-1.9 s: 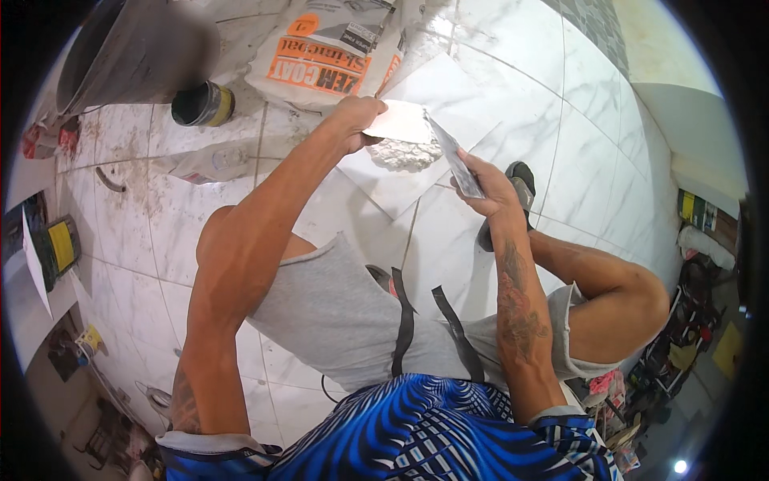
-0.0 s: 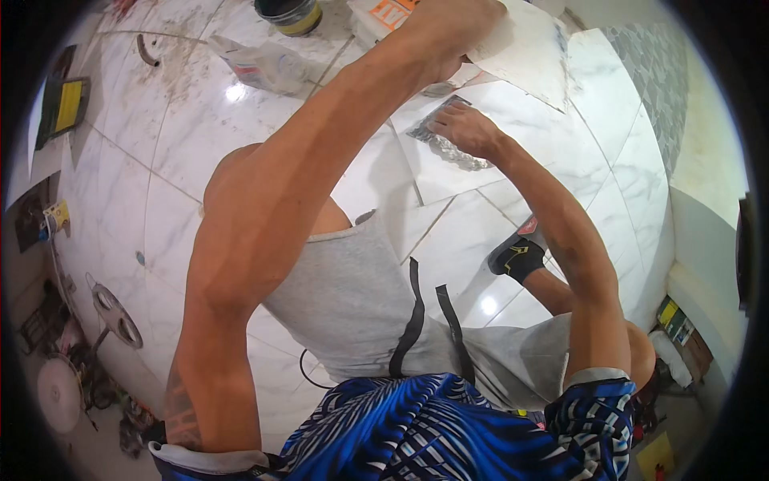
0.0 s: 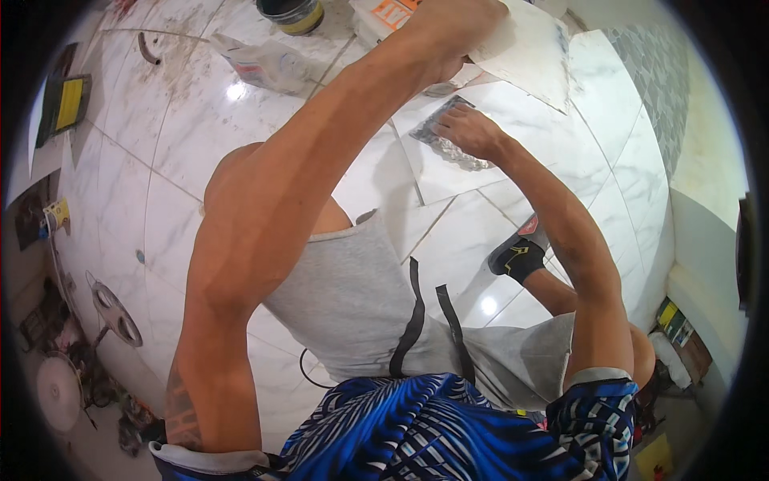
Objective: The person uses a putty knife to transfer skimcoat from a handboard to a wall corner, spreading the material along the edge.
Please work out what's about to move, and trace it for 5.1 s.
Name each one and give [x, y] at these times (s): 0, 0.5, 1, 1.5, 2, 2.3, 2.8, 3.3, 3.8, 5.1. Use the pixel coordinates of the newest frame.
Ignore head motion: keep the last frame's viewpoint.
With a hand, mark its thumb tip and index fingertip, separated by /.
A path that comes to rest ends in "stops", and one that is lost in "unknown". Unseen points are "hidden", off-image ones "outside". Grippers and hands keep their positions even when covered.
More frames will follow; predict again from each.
white plaster-coated handboard: [525, 51] [526, 53] [539, 68] [536, 70] [531, 74] [536, 80] [524, 78] [513, 129] [519, 134] [510, 146]
dark metal putty knife: [437, 121] [475, 111] [510, 131] [521, 148] [499, 159] [498, 193] [463, 175] [480, 163] [489, 168] [522, 154]
left hand: [498, 9]/[497, 15] [509, 13]/[503, 24] [525, 27]/[519, 35] [525, 26]/[521, 36] [522, 33]/[507, 33] [528, 37]/[506, 33] [530, 46]/[504, 27] [499, 132]/[509, 119] [498, 145]/[512, 129] [487, 129]/[494, 123]
right hand: [453, 134]/[438, 129] [502, 119]/[485, 108] [530, 143]/[520, 128] [526, 160]/[526, 155] [509, 158]/[508, 162] [506, 191]/[503, 193] [471, 177]/[472, 175] [491, 161]/[486, 156] [500, 164]/[492, 165] [542, 176]/[534, 158]

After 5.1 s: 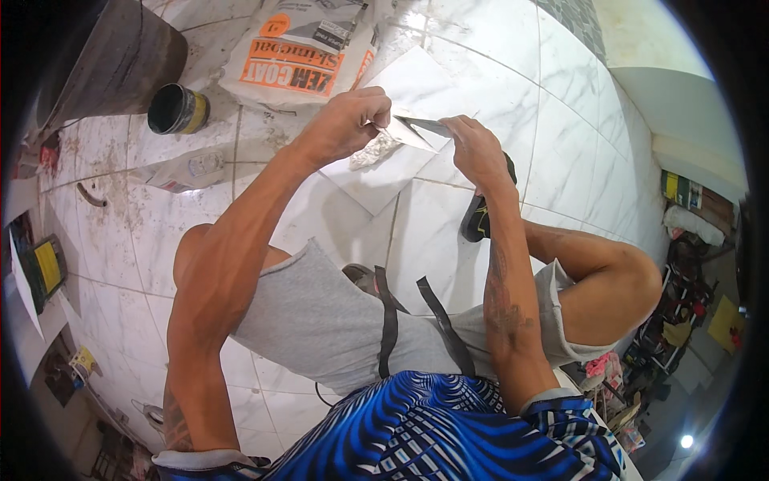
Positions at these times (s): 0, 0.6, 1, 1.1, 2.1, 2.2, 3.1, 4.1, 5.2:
white plaster-coated handboard: [404, 131] [376, 95] [378, 122] [380, 125] [374, 88] [377, 90] [373, 86] [390, 87] [332, 169]
dark metal putty knife: [429, 126] [433, 134] [440, 125] [439, 121] [464, 129] [473, 108] [420, 97] [513, 77] [393, 194]
left hand: [376, 128]/[376, 120] [371, 80]/[362, 69] [370, 95]/[365, 97] [373, 101]/[371, 106] [359, 71]/[361, 79] [362, 72]/[364, 78] [365, 65]/[370, 71] [374, 67]/[380, 73] [338, 140]/[332, 148]
right hand: [459, 135]/[443, 123] [451, 134]/[446, 131] [454, 113]/[441, 114] [451, 111]/[439, 112] [483, 125]/[472, 121] [486, 121]/[478, 113] [445, 139]/[427, 103] [487, 112]/[484, 98] [403, 207]/[397, 203]

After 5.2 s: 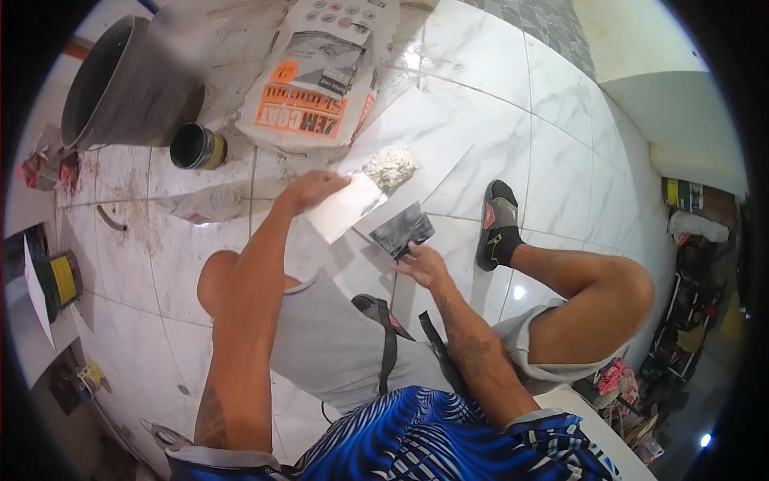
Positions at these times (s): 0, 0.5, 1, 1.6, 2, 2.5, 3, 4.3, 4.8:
white plaster-coated handboard: [345, 207] [326, 229] [347, 217] [438, 125] [474, 59] [472, 6] [484, 54] [465, 48] [467, 26]
dark metal putty knife: [401, 230] [380, 233] [397, 227] [475, 151] [499, 85] [516, 54] [580, 67] outside [455, 11]
white tile with skimcoat mound: [394, 165] [394, 165] [394, 165] [457, 101] [483, 47] [506, 22] [513, 3] stops
left hand: [350, 180]/[344, 188] [328, 204]/[320, 212] [341, 194]/[340, 208] [426, 107]/[428, 117] [466, 34]/[463, 47] outside [480, 39]/[473, 44] [450, 32]/[441, 39] [449, 7]/[452, 17]
right hand: [411, 241]/[406, 238] [385, 244]/[374, 243] [405, 238]/[392, 239] [478, 163]/[470, 158] [501, 94]/[493, 90] [520, 63]/[512, 60] [590, 77]/[584, 71] [456, 6]/[451, 5] [466, 18]/[461, 17]

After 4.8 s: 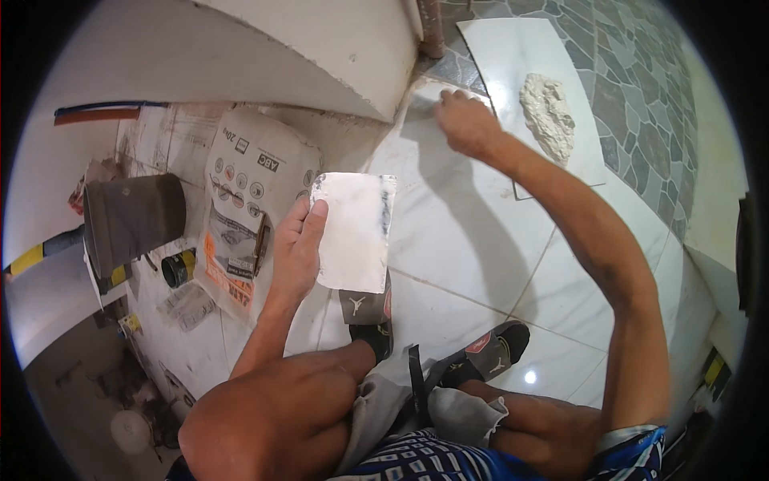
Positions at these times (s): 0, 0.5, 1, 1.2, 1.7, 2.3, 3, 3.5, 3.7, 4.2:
white plaster-coated handboard: [353, 232] [363, 203] [408, 198] [400, 200] [415, 209] [423, 207] [428, 207] [436, 213] stops
dark metal putty knife: [435, 108] [498, 166] [502, 202] [533, 203] [554, 175] [555, 167] [550, 152] [546, 152] [552, 161] [578, 155]
left hand: [319, 201]/[339, 204] [342, 178]/[352, 177] [396, 174]/[405, 173] [386, 174]/[396, 172] [403, 184]/[410, 182] [416, 181]/[421, 180] [419, 180]/[424, 179] [428, 186]/[432, 184] stops
right hand: [452, 124]/[447, 118] [520, 165]/[505, 161] [540, 232]/[521, 207] [555, 231]/[537, 202] [562, 197]/[554, 171] [562, 183]/[559, 165] [566, 178]/[562, 168] [564, 167]/[565, 159] [558, 178]/[560, 169] [590, 167]/[588, 153]

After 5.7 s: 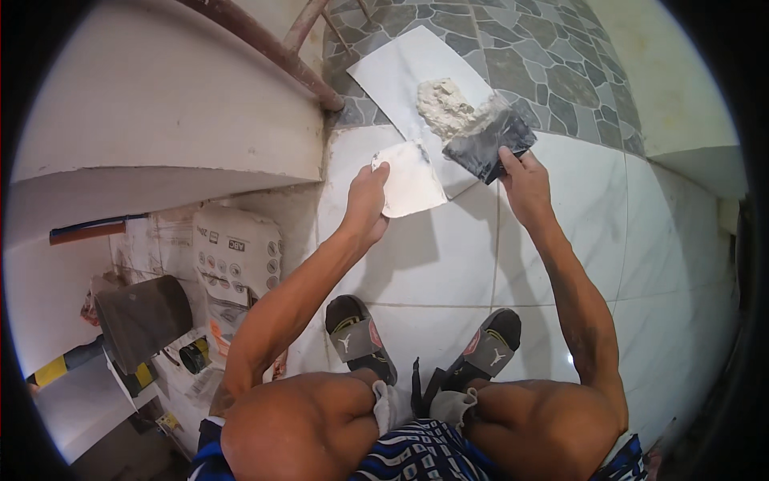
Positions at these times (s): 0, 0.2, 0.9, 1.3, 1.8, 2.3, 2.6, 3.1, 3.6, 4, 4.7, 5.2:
white plaster-coated handboard: [407, 179] [422, 171] [393, 166] [396, 176] [390, 166] [418, 152] [392, 140] [403, 203] [376, 180] [375, 194] [362, 204] [370, 212]
dark metal putty knife: [489, 143] [455, 139] [511, 182] [465, 172] [470, 151] [452, 144] [471, 156] [455, 163] [476, 153] [451, 195] [426, 206] [402, 215]
left hand: [387, 165]/[397, 165] [396, 155]/[409, 156] [366, 146]/[375, 138] [370, 159]/[378, 152] [362, 149]/[372, 143] [389, 134]/[405, 131] [356, 122]/[374, 114] [384, 164]/[406, 159] [351, 160]/[373, 153] [350, 178]/[369, 171] [331, 190]/[346, 183] [349, 189]/[361, 184]
right hand: [506, 152]/[497, 140] [489, 171]/[477, 144] [527, 177]/[521, 175] [471, 174]/[471, 175] [484, 155]/[479, 148] [479, 171]/[465, 135] [508, 179]/[489, 152] [468, 133]/[449, 144] [487, 177]/[481, 151] [490, 212]/[457, 191] [479, 223]/[441, 198] [457, 220]/[415, 209]

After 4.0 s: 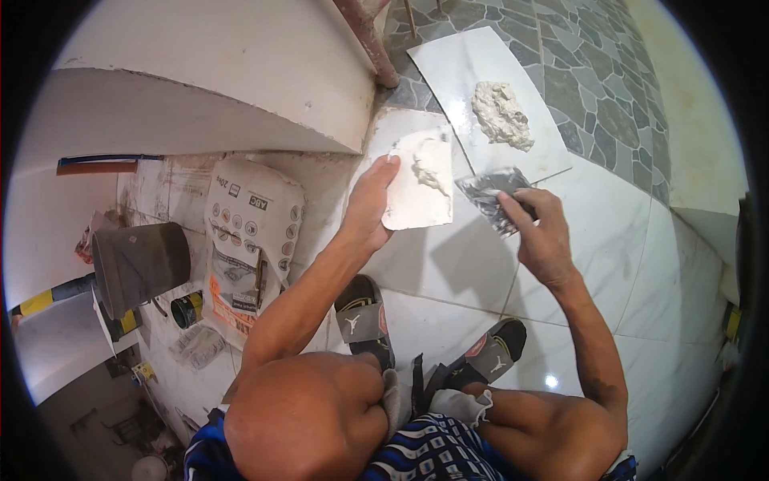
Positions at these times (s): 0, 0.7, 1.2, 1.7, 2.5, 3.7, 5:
white plaster-coated handboard: [419, 179] [403, 186] [409, 195] [410, 200] [419, 209] [309, 243] [315, 240]
dark metal putty knife: [496, 197] [476, 202] [452, 206] [469, 202] [464, 202] [393, 117] [379, 116]
left hand: [399, 158]/[416, 155] [376, 165]/[390, 161] [394, 169]/[404, 166] [397, 169]/[408, 172] [411, 189]/[423, 195] [295, 217]/[308, 212] [297, 215]/[309, 207]
right hand: [528, 222]/[505, 194] [522, 230]/[495, 198] [504, 222]/[469, 203] [520, 219]/[492, 199] [501, 178]/[482, 181] [402, 112]/[400, 117] [387, 117]/[389, 123]

